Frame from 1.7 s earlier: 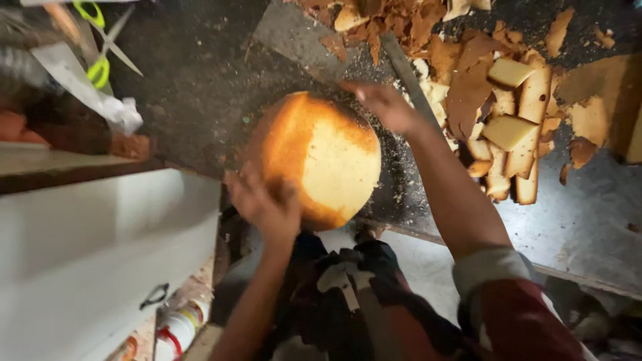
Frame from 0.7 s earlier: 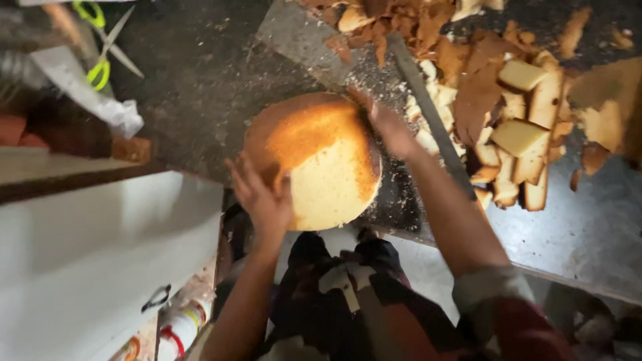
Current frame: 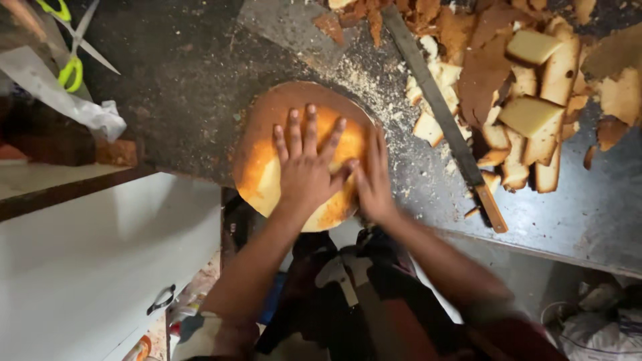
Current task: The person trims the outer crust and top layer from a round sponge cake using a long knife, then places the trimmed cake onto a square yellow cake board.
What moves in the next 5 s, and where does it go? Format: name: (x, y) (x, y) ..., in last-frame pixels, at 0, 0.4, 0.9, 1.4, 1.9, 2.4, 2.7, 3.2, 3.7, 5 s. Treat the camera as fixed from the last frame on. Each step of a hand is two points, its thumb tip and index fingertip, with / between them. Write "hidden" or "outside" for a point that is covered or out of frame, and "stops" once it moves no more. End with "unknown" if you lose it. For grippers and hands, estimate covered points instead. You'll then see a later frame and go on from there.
round sponge cake: (306, 156) (309, 156) (304, 145) (299, 144) (300, 148) (282, 140) (291, 136) (278, 134) (273, 155) (268, 161)
left hand: (358, 160)/(344, 117) (296, 186)/(242, 169) (349, 170)/(337, 128) (320, 186)/(305, 165) (352, 178)/(330, 140) (295, 197)/(240, 182) (293, 158)/(262, 130) (328, 159)/(314, 122) (221, 167)/(209, 139) (218, 188)/(203, 159)
right hand: (352, 170)/(365, 127) (367, 157)/(362, 128) (363, 156)/(380, 121) (348, 75)/(344, 51) (370, 133)/(371, 105) (339, 87)/(325, 67) (351, 176)/(370, 138) (346, 90)/(343, 57) (316, 179)/(327, 137) (288, 88)/(320, 55)

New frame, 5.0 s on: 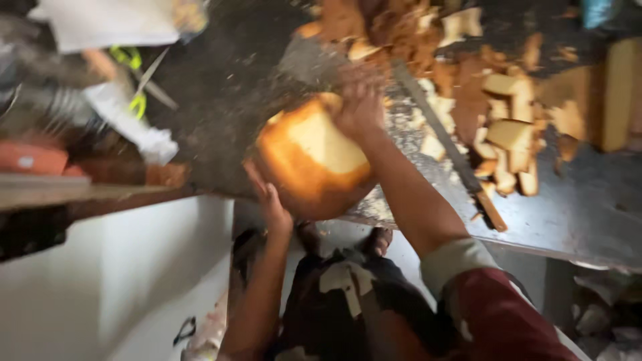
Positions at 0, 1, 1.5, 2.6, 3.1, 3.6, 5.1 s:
round sponge cake: (316, 156) outside stops
left hand: (267, 183)/(249, 162) (597, 307)/(623, 261) (529, 338)/(528, 324) (410, 258)/(406, 247) outside unknown
right hand: (323, 102)/(350, 76) (543, 269)/(537, 218) outside (568, 320)/(575, 309) outside outside outside

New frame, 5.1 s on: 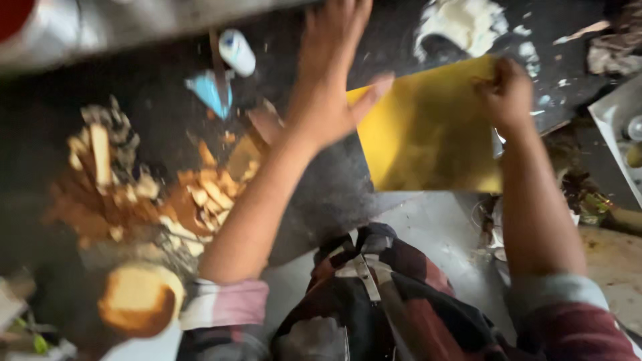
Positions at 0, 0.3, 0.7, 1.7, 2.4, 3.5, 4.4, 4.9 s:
round sponge cake: (140, 299) (140, 299) (140, 299) outside outside outside (403, 294) (414, 225)
square yellow cake board: (429, 128) (375, 130) (262, 212) (399, 193) stops
right hand: (479, 84)/(499, 59) (402, 146)/(417, 113) (294, 286)/(291, 246) outside outside outside (428, 209)/(424, 206) (445, 169)/(444, 151)

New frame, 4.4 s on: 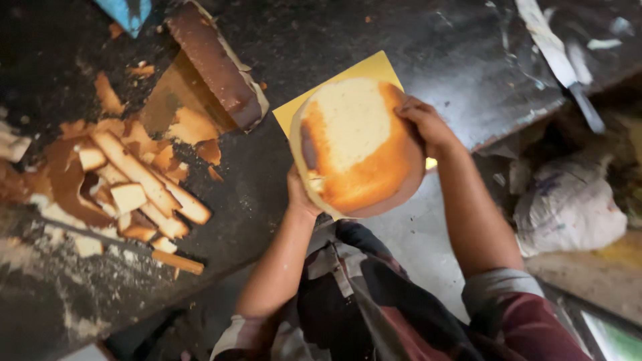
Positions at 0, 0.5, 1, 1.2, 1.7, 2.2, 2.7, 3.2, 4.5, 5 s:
round sponge cake: (356, 147) (382, 81) (414, 56) (423, 55) (417, 50) (416, 72) (374, 128) (295, 183) outside outside
long knife with wooden handle: (118, 245) (118, 245) (118, 245) (118, 245) (118, 245) (118, 245) (118, 245) (118, 245) (106, 180) (98, 215)
left hand: (298, 153)/(316, 141) (301, 148)/(288, 134) (349, 120)/(327, 104) (348, 120)/(338, 106) (365, 137)/(328, 111) (369, 151)/(328, 110) (349, 153)/(331, 142) (278, 153)/(291, 152) outside outside
right hand: (398, 111)/(394, 111) (420, 70)/(422, 56) (439, 70)/(425, 58) (448, 66)/(436, 63) (450, 63)/(438, 47) (440, 105)/(440, 49) (416, 59)/(415, 64) (401, 103)/(383, 98) (129, 209)/(132, 191) (135, 257)/(131, 246)

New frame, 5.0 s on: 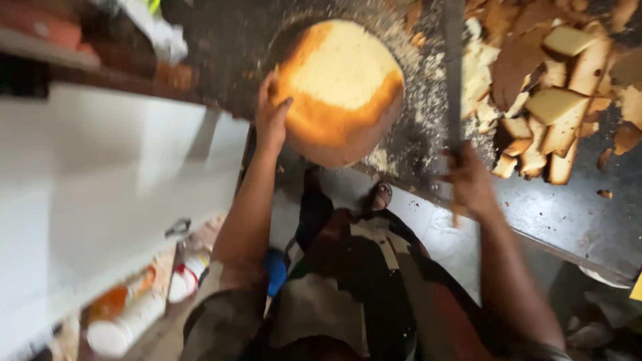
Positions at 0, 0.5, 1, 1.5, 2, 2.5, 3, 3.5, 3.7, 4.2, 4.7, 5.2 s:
round sponge cake: (339, 93) (355, 107) (354, 104) (356, 103) (361, 100) (358, 100) (355, 106) (345, 110) (342, 104) (357, 113) (362, 107) (346, 105)
long knife with wooden handle: (454, 100) (457, 60) (422, 101) (415, 81) (416, 106) (413, 86) (415, 100) (401, 123) (402, 87) (430, 109) (410, 138) (408, 168)
left hand: (290, 98)/(272, 70) (317, 143)/(274, 117) (412, 122)/(411, 82) (419, 115)/(422, 78) (421, 116)/(421, 77) (418, 117)/(422, 78) (385, 66)/(366, 32) (405, 115)/(401, 76) (403, 111)/(402, 72) (365, 62)/(330, 39) (423, 135)/(420, 90) (390, 150)/(405, 102)
right hand: (453, 162)/(453, 149) (446, 84)/(450, 72) (417, 163)/(426, 143) (420, 154)/(424, 137) (424, 187)/(435, 165) (416, 168)/(426, 150) (419, 158)/(426, 154) (418, 182)/(424, 164) (410, 157)/(414, 146) (436, 188)/(441, 180) (421, 196)/(438, 175) (428, 231)/(437, 222)

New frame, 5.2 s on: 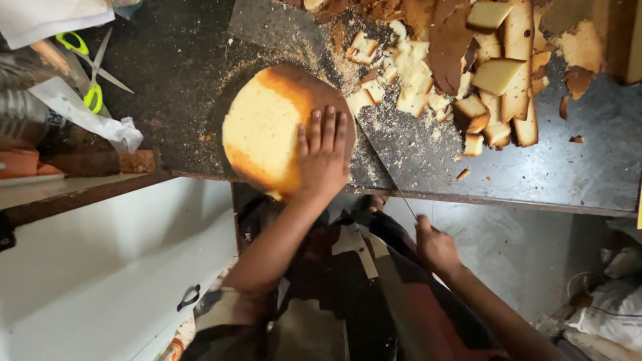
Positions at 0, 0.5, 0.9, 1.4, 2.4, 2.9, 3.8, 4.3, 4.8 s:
round sponge cake: (288, 132) (271, 131) (272, 136) (296, 145) (295, 147) (291, 146) (279, 151) (269, 148) (259, 148)
long knife with wooden handle: (383, 167) (346, 143) (359, 166) (363, 124) (365, 148) (375, 170) (372, 173) (351, 147) (351, 148)
left hand: (344, 161)/(340, 114) (334, 161)/(323, 115) (311, 115)/(274, 79) (353, 123)/(336, 90) (354, 167)/(340, 116) (345, 167)/(339, 119) (336, 168)/(328, 126) (333, 170)/(319, 128) (232, 169)/(186, 167)
right hand: (409, 227)/(416, 216) (372, 206)/(372, 172) (385, 226)/(388, 200) (375, 199)/(380, 158) (393, 211)/(387, 176) (409, 228)/(400, 196) (406, 228)/(396, 199) (371, 208)/(364, 177) (379, 212)/(380, 186)

